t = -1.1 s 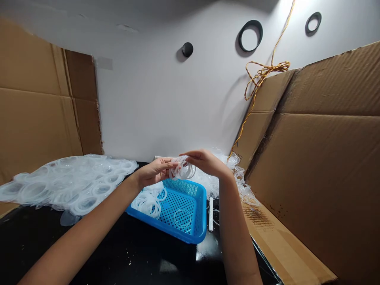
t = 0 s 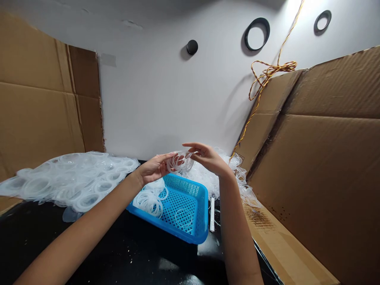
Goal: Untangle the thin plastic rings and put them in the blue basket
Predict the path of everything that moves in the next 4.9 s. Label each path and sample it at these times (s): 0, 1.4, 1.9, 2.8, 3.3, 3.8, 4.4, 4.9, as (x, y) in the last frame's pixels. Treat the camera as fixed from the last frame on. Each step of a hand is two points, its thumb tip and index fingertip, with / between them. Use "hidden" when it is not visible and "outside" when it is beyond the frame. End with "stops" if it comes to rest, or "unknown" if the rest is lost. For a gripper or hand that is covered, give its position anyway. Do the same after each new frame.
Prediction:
bunch of thin translucent plastic rings: (182, 163) (193, 167) (198, 175) stops
thin translucent plastic ring: hidden (168, 174) (185, 194) (187, 208) (177, 186) (176, 185) (169, 199) (180, 182)
thin translucent plastic ring: (184, 219) (184, 219) (184, 219) (183, 217) (178, 190) (176, 188) (170, 201) (180, 186)
left hand: (175, 155)/(181, 155) (177, 167)/(179, 172) (188, 210)/(190, 199) (183, 222)/(191, 214) (184, 192)/(182, 185) (180, 192)/(184, 185) (175, 194)/(181, 187) (182, 179)/(190, 174)
right hand: (187, 157)/(180, 148) (193, 161)/(185, 152) (195, 169)/(185, 162) stops

